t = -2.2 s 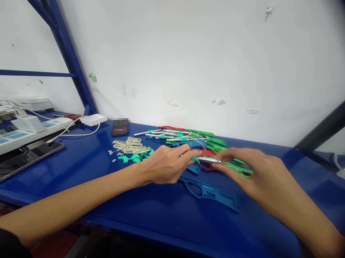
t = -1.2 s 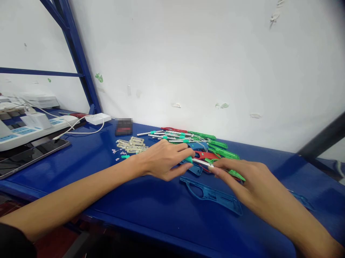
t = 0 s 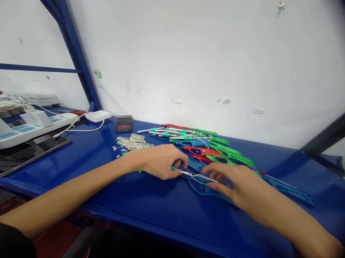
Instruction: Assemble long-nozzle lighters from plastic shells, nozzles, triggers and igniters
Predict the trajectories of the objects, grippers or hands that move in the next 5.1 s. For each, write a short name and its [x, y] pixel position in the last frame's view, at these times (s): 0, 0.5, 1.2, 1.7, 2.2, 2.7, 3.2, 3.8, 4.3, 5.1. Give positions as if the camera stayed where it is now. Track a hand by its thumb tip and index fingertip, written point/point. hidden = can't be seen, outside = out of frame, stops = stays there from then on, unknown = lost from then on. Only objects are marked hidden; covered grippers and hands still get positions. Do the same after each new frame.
metal nozzle with teal collar and white wires: [181, 171] [183, 173] [182, 173] [183, 174] [189, 178] [193, 180] [191, 176] [190, 176] [189, 173] [189, 176]
blue plastic lighter shell half: [209, 190] [216, 193] [217, 193] [216, 193] [216, 191] [218, 194] [220, 190] [217, 189] [217, 185] [218, 190]
left hand: [179, 172]/[185, 172] [183, 176]/[186, 177] [181, 175]/[184, 178] [180, 176]/[180, 180] [181, 178]/[179, 182] [191, 180]/[185, 181] [195, 181]/[194, 182] [193, 181]/[191, 181] [194, 177]/[189, 180] [190, 179]/[192, 180]
right hand: [211, 181]/[202, 177] [211, 177]/[210, 184] [213, 176]/[206, 179] [212, 180]/[205, 184] [208, 191]/[206, 184] [214, 201]/[215, 189] [214, 199]/[216, 187] [213, 196]/[216, 190] [220, 186]/[216, 182] [220, 179]/[221, 186]

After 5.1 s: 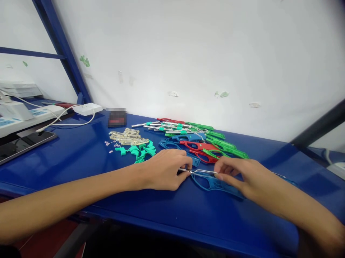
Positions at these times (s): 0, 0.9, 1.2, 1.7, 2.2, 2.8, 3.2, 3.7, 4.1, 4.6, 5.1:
metal nozzle with teal collar and white wires: [185, 171] [187, 170] [191, 172] [200, 174] stops
left hand: [186, 173]/[188, 175] [188, 173]/[194, 172] [193, 174]/[197, 174] [192, 174]/[197, 177] [185, 173]/[199, 180] [186, 174]/[199, 180] stops
right hand: [215, 172]/[216, 179] [214, 177]/[212, 178] [214, 174]/[212, 177] [212, 177]/[212, 181] [212, 177]/[212, 184] [213, 176]/[213, 182] [214, 177]/[212, 181] [213, 177]/[211, 182] [214, 176]/[212, 181] [215, 176]/[212, 180] [218, 183]/[217, 180]

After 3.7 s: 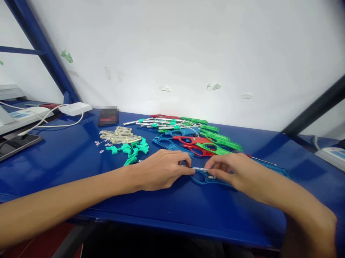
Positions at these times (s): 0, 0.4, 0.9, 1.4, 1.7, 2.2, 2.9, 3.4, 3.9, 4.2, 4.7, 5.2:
right hand: [206, 171]/[205, 176] [207, 169]/[206, 174] [208, 169]/[205, 173] [211, 175]/[210, 173] [218, 178]/[217, 177] [215, 178]/[207, 167] [214, 178]/[208, 179] [215, 176]/[210, 177] [215, 177]/[212, 177] [213, 178]/[210, 176] [212, 180]/[215, 178] [206, 175]/[218, 179]

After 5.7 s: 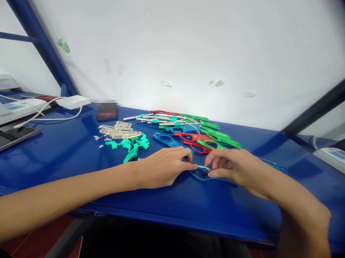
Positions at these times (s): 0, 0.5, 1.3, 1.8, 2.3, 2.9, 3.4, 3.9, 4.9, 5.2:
metal nozzle with teal collar and white wires: [199, 166] [197, 166] [196, 167] [197, 172] [200, 175] [199, 175] [200, 175] [202, 175] [204, 178] [205, 183]
blue plastic lighter shell half: [210, 176] [210, 177] [210, 176] [214, 184] [217, 185] [217, 185] [217, 185] [217, 186] [217, 190] [218, 195]
left hand: [180, 167]/[198, 169] [180, 166]/[195, 170] [181, 166]/[194, 169] [190, 171]/[197, 175] [192, 175]/[200, 179] [192, 175]/[200, 179] [192, 175]/[200, 180] [191, 174]/[201, 178] [189, 174]/[201, 180] [189, 179]/[204, 185]
right hand: [208, 173]/[209, 170] [209, 173]/[206, 172] [208, 170]/[200, 171] [212, 188]/[200, 176] [218, 196]/[204, 181] [218, 197]/[204, 180] [217, 196]/[204, 180] [219, 195]/[205, 179] [221, 195]/[210, 181] [224, 197]/[216, 189]

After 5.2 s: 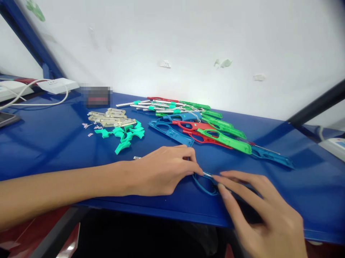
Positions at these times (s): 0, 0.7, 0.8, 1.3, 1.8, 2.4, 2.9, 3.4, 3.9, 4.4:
left hand: [187, 170]/[202, 176] [184, 169]/[204, 179] [186, 168]/[205, 179] [183, 169]/[206, 181] [182, 169]/[208, 180] [180, 174]/[205, 177] [184, 170]/[208, 181] stops
right hand: [224, 189]/[216, 180] [222, 192]/[212, 181] [222, 192]/[212, 182] [221, 194]/[212, 184] [221, 195]/[211, 184] [221, 195]/[211, 181] [222, 197]/[211, 184] stops

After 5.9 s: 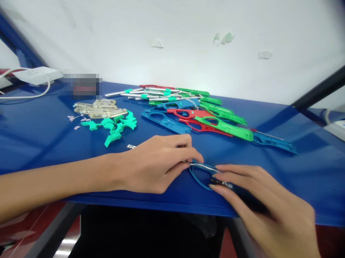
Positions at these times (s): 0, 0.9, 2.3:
metal nozzle with teal collar and white wires: [191, 163] [185, 159] [185, 160]
right hand: [221, 185]/[216, 182] [221, 180]/[220, 170] [221, 177]/[216, 171]

